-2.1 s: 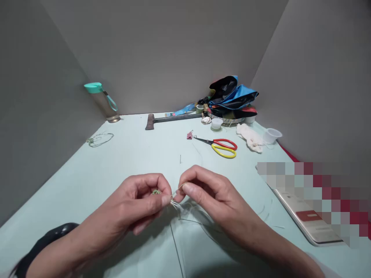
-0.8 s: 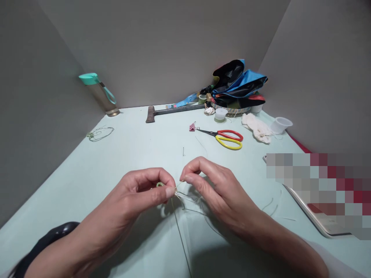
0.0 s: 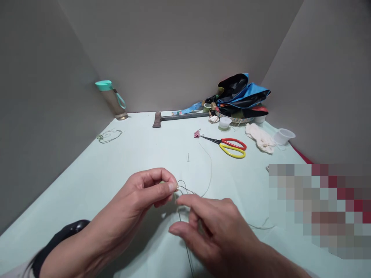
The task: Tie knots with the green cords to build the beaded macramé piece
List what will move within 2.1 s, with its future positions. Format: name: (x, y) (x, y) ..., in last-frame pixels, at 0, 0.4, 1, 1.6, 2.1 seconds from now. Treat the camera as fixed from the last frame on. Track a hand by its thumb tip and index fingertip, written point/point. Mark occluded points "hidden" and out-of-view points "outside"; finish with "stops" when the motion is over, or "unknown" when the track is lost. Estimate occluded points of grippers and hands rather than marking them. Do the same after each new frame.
left hand: (184, 185)/(172, 197) (183, 185)/(170, 196) (185, 184)/(175, 200) (187, 176)/(174, 189) (182, 186)/(179, 204)
right hand: (175, 215)/(178, 222) (180, 217)/(197, 237) (188, 229)/(178, 242) (179, 207)/(182, 225) (188, 183)/(180, 200)

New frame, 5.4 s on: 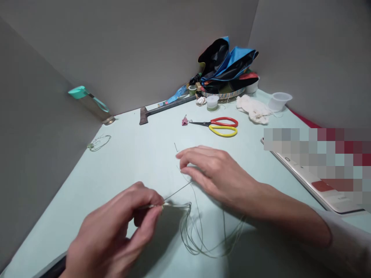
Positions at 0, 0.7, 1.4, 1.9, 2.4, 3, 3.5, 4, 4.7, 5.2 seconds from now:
green cord macramé piece: (164, 204) (161, 194) (153, 204) (161, 211) (163, 215) (165, 214) (157, 203) (152, 204) (155, 225) (153, 222)
left hand: (153, 203)/(157, 220) (159, 189)/(160, 204) (161, 204)/(151, 214) (166, 208)/(158, 220) (168, 209)/(163, 223) (170, 215)/(162, 223) (168, 204)/(158, 209) (160, 207)/(154, 205) (161, 221)/(152, 230) (159, 218)/(155, 232)
right hand: (184, 167)/(183, 178) (164, 201)/(170, 209) (217, 158)/(210, 169) (198, 178)/(190, 183) (171, 205)/(167, 219) (182, 193)/(180, 206) (189, 183)/(185, 199) (167, 245)/(168, 243) (164, 182)/(169, 192) (164, 187)/(169, 196)

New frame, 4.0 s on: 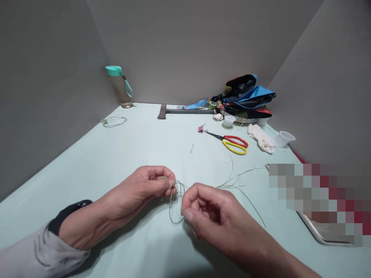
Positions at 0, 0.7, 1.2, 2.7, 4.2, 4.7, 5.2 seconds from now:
green cord macramé piece: (174, 185) (177, 203) (176, 199) (174, 184) (172, 178) (166, 175) (171, 185)
left hand: (182, 189)/(173, 187) (185, 200)/(175, 206) (189, 195)/(179, 208) (186, 183)/(176, 188) (183, 175)/(177, 184) (178, 166)/(168, 178) (184, 180)/(174, 188)
right hand: (183, 225)/(188, 221) (186, 170)/(190, 180) (183, 175)/(189, 183) (183, 179)/(181, 189) (170, 240)/(155, 225) unknown

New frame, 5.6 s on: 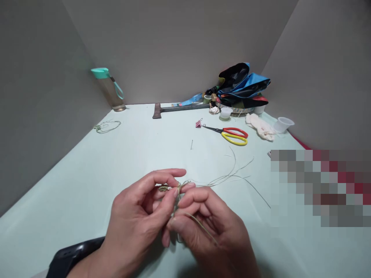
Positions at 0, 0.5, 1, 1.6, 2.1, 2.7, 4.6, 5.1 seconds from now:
green cord macramé piece: (178, 188) (179, 190) (180, 193) (182, 194) (184, 193) (184, 192) (181, 184) (179, 185)
left hand: (181, 183)/(181, 193) (178, 187)/(182, 193) (169, 189)/(182, 196) (173, 194)/(183, 200) (175, 196)/(186, 199) (175, 192)/(184, 195) (187, 177)/(179, 190) (187, 179)/(178, 189)
right hand: (170, 217)/(177, 215) (171, 210)/(181, 206) (172, 207)/(180, 204) (173, 203)/(184, 216) (179, 196)/(187, 213) (184, 191)/(195, 198) unknown

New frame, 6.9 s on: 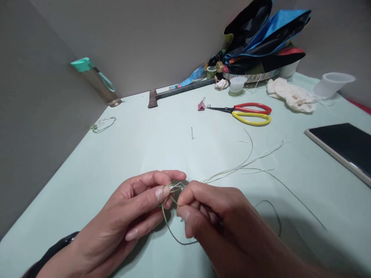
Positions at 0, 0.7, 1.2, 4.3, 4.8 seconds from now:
right hand: (185, 207)/(195, 234) (189, 217)/(204, 240) (191, 196)/(187, 220) unknown

